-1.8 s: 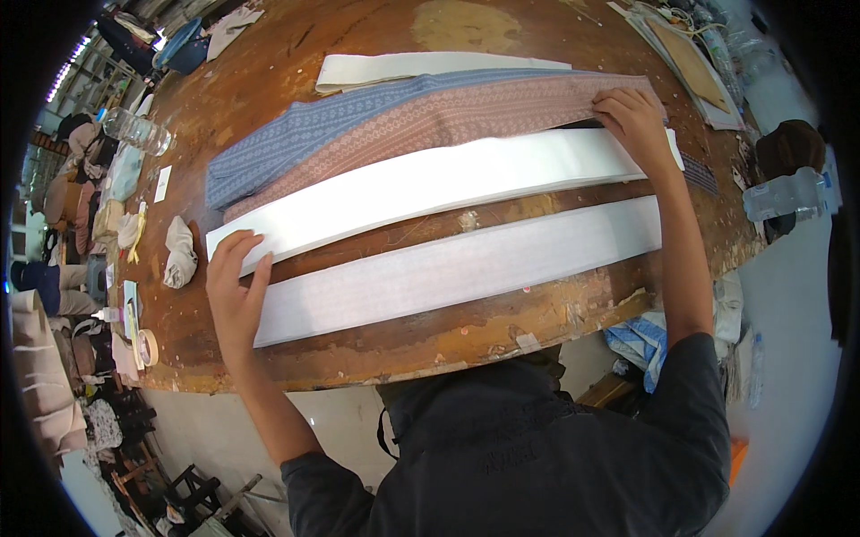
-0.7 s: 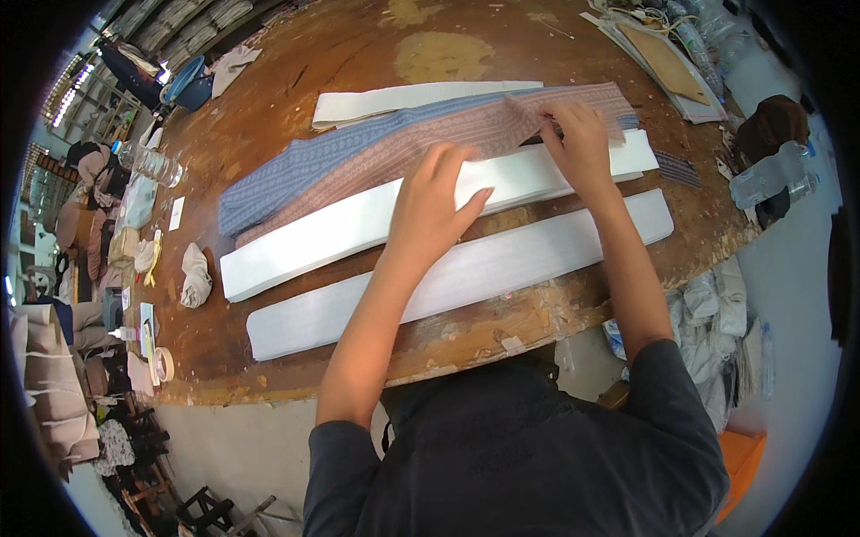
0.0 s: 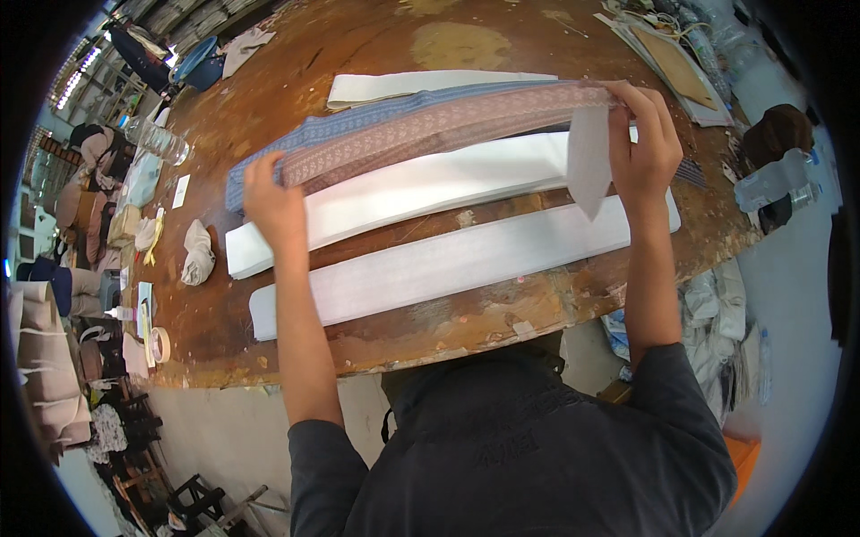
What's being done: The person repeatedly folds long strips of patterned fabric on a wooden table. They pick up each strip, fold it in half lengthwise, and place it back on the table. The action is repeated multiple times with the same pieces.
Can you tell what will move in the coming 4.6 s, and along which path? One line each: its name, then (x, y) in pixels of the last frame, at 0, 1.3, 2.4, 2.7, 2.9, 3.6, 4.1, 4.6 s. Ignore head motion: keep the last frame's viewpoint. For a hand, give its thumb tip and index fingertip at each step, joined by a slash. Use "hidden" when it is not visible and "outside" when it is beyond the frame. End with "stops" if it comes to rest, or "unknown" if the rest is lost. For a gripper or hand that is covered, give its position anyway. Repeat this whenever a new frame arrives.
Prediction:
pink patterned fabric strip with white backing: (430, 130) (438, 260) (466, 261) (468, 259) (469, 260) (469, 261) (455, 268) (450, 269)
left hand: (283, 183)/(280, 155) (125, 318)/(133, 304) (240, 299)/(240, 306) (247, 298)/(242, 306) (248, 299)/(244, 306) (249, 302)/(247, 310) (251, 309)/(247, 318) (252, 311)/(249, 320)
right hand: (617, 101)/(614, 86) (699, 204)/(696, 189) (671, 197)/(673, 200) (671, 201)/(672, 203) (674, 204)/(676, 205) stops

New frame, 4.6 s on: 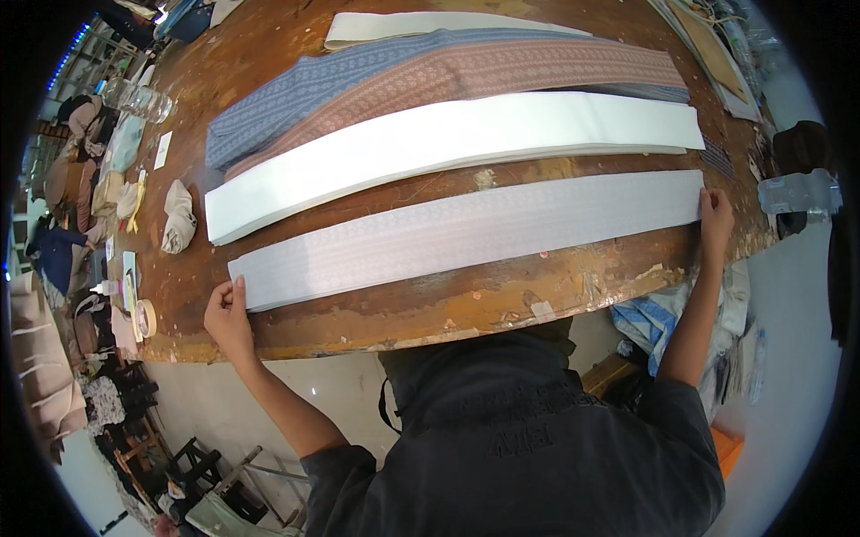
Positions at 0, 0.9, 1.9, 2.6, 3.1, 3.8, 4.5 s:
left hand: (238, 278)/(235, 287) (236, 279)/(229, 284) (400, 283)/(383, 261) (397, 283)/(383, 261) (395, 298)/(371, 248) (340, 301)/(308, 253) (268, 217)/(266, 191)
right hand: (704, 189)/(707, 194) (707, 188)/(712, 192) (504, 202)/(511, 194) (502, 196)/(514, 186) (558, 235)/(558, 182) (618, 218)/(627, 171) (645, 148)/(634, 129)

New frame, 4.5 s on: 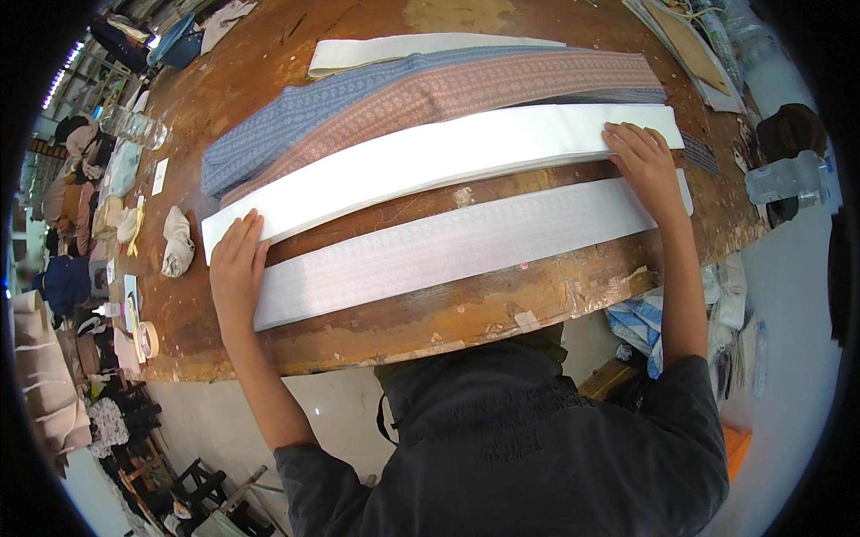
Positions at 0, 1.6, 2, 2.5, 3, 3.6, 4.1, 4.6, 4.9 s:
white interfacing strip: (437, 150) (460, 247) (465, 238) (466, 238) (450, 247) stops
left hand: (261, 242)/(258, 217) (243, 296)/(227, 275) (237, 294)/(223, 275) (234, 294)/(219, 273) (234, 300)/(215, 278) (238, 299)/(220, 279) (223, 277)/(211, 264) (247, 249)/(236, 234) (270, 236)/(259, 219)
right hand: (623, 153)/(610, 134) (677, 186)/(681, 167) (685, 192)/(689, 177) (685, 188)/(690, 177) (686, 188)/(691, 177) (688, 187)/(692, 177) (686, 156)/(690, 140) (611, 94)/(598, 73) (609, 91)/(602, 77)

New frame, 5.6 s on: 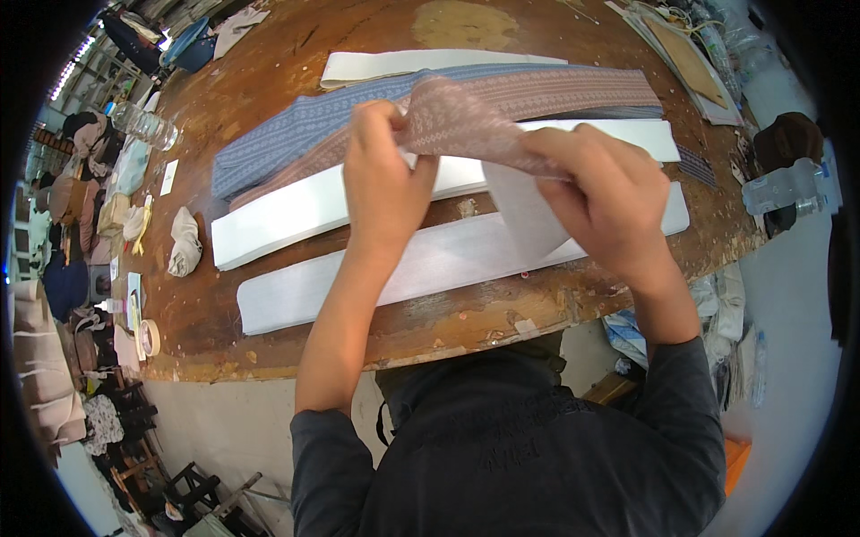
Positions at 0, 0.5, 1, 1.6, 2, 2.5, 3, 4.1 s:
pink patterned fabric strip with white backing: (437, 114) (440, 120) (426, 114) (435, 218) (456, 256) (463, 245) (462, 252) (468, 251)
left hand: (438, 146)/(409, 117) (410, 131)/(406, 107) (237, 194)/(229, 166) (155, 299)/(146, 289) (149, 308)/(154, 297) (192, 295)/(195, 292) (221, 291)/(220, 296) (238, 291)/(231, 298)
right hand: (539, 168)/(521, 140) (531, 148)/(511, 124) (627, 103)/(624, 82) (711, 171)/(714, 149) (729, 208)/(725, 200) (715, 187)/(714, 186) (685, 187)/(686, 185) (680, 193)/(683, 193)

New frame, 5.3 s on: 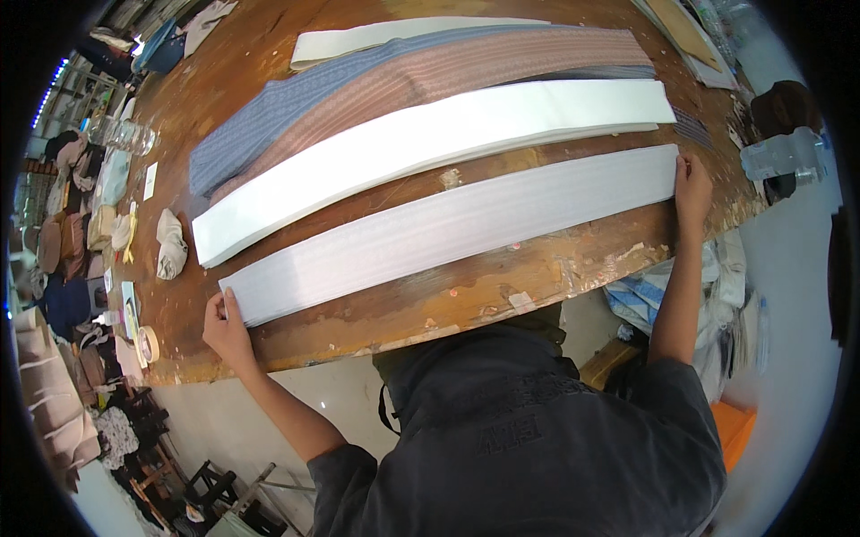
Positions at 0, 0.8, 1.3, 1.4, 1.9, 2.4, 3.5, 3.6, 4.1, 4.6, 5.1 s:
white interfacing strip: (429, 130) (429, 130) (429, 130) (429, 130) (429, 130) (426, 136) (420, 167) (421, 178) (449, 228) (452, 226) (455, 222)
left hand: (228, 291)/(224, 298) (229, 293)/(227, 297) (236, 297)/(232, 297) (244, 295)/(240, 297) (238, 290)/(232, 287) (244, 251)/(243, 232) (173, 301)/(167, 294) (168, 309)/(162, 303) (236, 288)/(228, 287) (252, 277)/(241, 275) (249, 279)/(239, 275)
right hand: (681, 157)/(683, 158) (682, 157)/(685, 157) (651, 162)/(657, 150) (636, 165)/(641, 152) (555, 186)/(554, 164) (592, 133)/(585, 120) (644, 132)/(643, 120) (667, 138)/(666, 125) (679, 154)/(683, 136) (675, 161)/(678, 144) (681, 166)/(685, 153)

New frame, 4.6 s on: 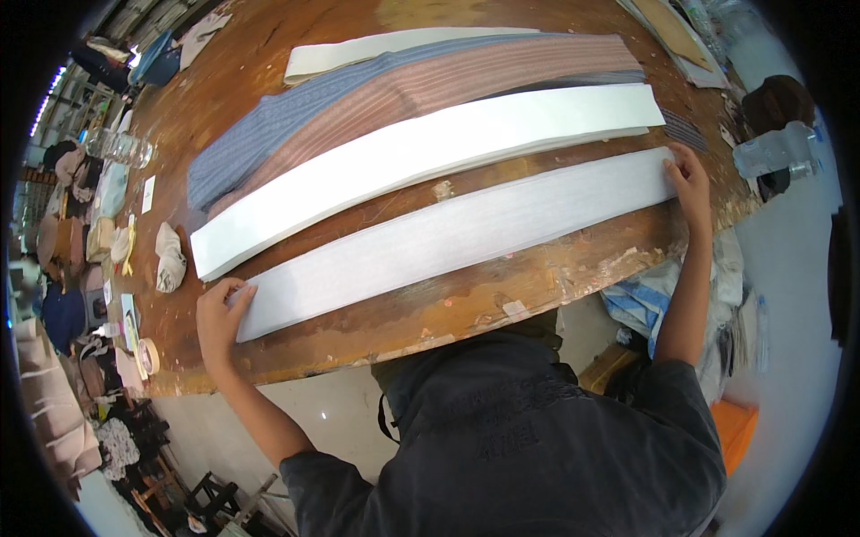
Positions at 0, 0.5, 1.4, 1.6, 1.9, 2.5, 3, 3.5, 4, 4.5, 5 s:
white interfacing strip: (446, 236) (450, 232) (428, 243) stops
pink patterned fabric strip with white backing: (406, 89) (406, 89) (406, 89) (406, 89) (406, 89) (406, 89) (407, 98) (413, 90) (395, 59) (410, 103) (374, 83)
left hand: (250, 290)/(240, 288) (247, 292)/(238, 288) (230, 309)/(212, 287) (232, 307)/(214, 285) (229, 306)/(214, 289) (228, 235)/(221, 220) (235, 245)/(229, 230) (359, 183)/(338, 147) (321, 117)/(297, 87) (420, 100)/(387, 63) (289, 99)/(294, 79)
right hand: (667, 163)/(669, 147) (673, 169)/(677, 155) (675, 164)/(678, 154) (675, 164)/(678, 153) (676, 164)/(680, 155) (589, 79)/(575, 58) (578, 73)/(569, 62) (547, 45)/(537, 30) (532, 50)/(518, 30) (442, 84)/(418, 70) (476, 21)/(466, 7)

